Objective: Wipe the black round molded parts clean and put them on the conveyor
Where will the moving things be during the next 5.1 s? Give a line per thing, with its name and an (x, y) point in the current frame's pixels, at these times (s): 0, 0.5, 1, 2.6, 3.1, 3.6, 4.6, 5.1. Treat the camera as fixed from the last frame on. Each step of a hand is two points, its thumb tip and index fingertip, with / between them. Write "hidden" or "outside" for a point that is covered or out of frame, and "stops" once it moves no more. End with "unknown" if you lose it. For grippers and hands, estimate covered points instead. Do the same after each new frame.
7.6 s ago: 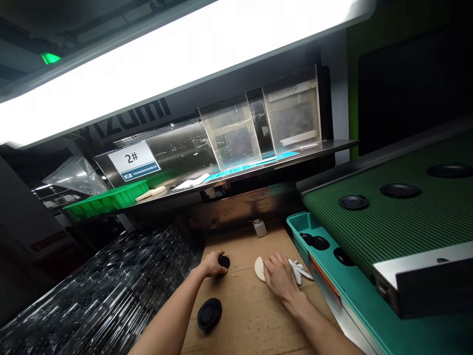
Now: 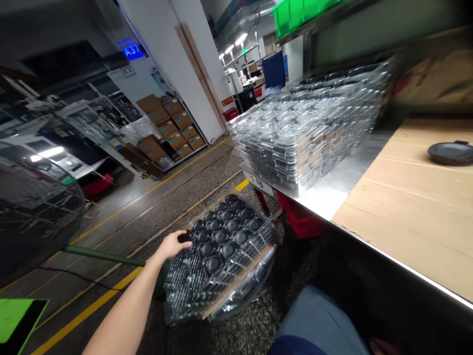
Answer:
small stack of black round parts: (185, 238) (186, 246) (193, 267) hidden hidden hidden hidden hidden
larger stack of black round parts: (451, 153) (451, 153) (451, 153) outside (385, 347) outside (387, 352) outside
left hand: (190, 241)/(186, 232) (191, 253)/(189, 241) (200, 275)/(196, 256) outside (411, 335)/(414, 354) outside (406, 332)/outside outside

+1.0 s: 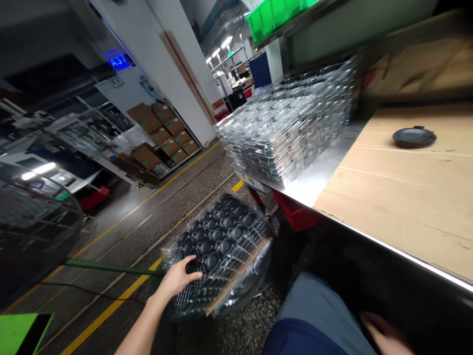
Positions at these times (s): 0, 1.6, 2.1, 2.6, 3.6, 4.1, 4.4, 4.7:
larger stack of black round parts: (413, 137) (386, 339) (376, 321) (399, 354) (377, 326) (402, 351) (395, 348) (381, 333)
left hand: (199, 273)/(195, 256) outside (392, 304)/(397, 321) outside (388, 303)/(393, 323) outside/(428, 347) outside/(429, 353) (409, 323)/(404, 323)

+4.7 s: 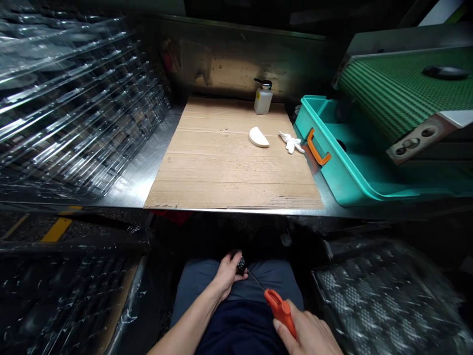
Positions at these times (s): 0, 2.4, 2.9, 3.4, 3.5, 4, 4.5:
larger stack of black round parts: (240, 265) outside outside (73, 310) (132, 291) (101, 293) (99, 290)
left hand: (241, 251)/(242, 251) outside outside (19, 304)/(106, 243) (96, 284)/(155, 242) (46, 279)/(135, 234) (49, 276)/(127, 234)

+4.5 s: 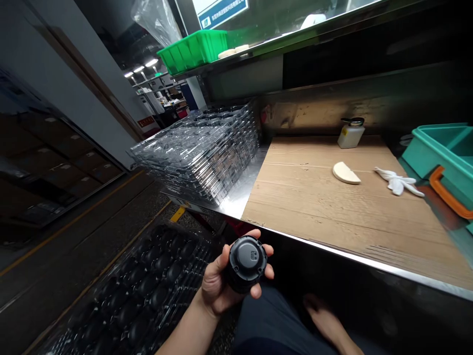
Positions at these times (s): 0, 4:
left hand: (228, 243)/(257, 233) outside
right hand: (306, 299)/(302, 297) (391, 162)/(385, 158)

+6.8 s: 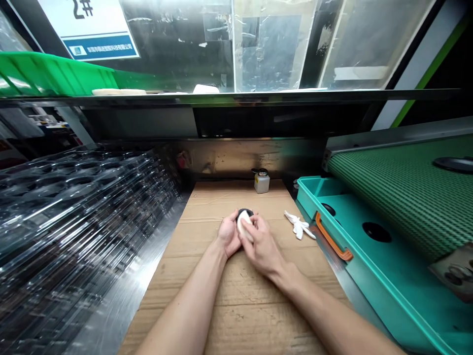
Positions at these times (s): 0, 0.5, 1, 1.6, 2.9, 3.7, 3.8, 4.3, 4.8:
white half-round sponge pad: (245, 224) (244, 217) (242, 224) (255, 224) (257, 223) (248, 220) (246, 219) (248, 222) (257, 212)
right hand: (247, 229)/(243, 213) (245, 227)/(241, 213) (245, 230)/(240, 216) (253, 227)/(251, 213) (256, 219)/(253, 217) (253, 216)/(254, 217) (251, 215)/(253, 215) (255, 215)/(257, 210) (257, 212)/(263, 199)

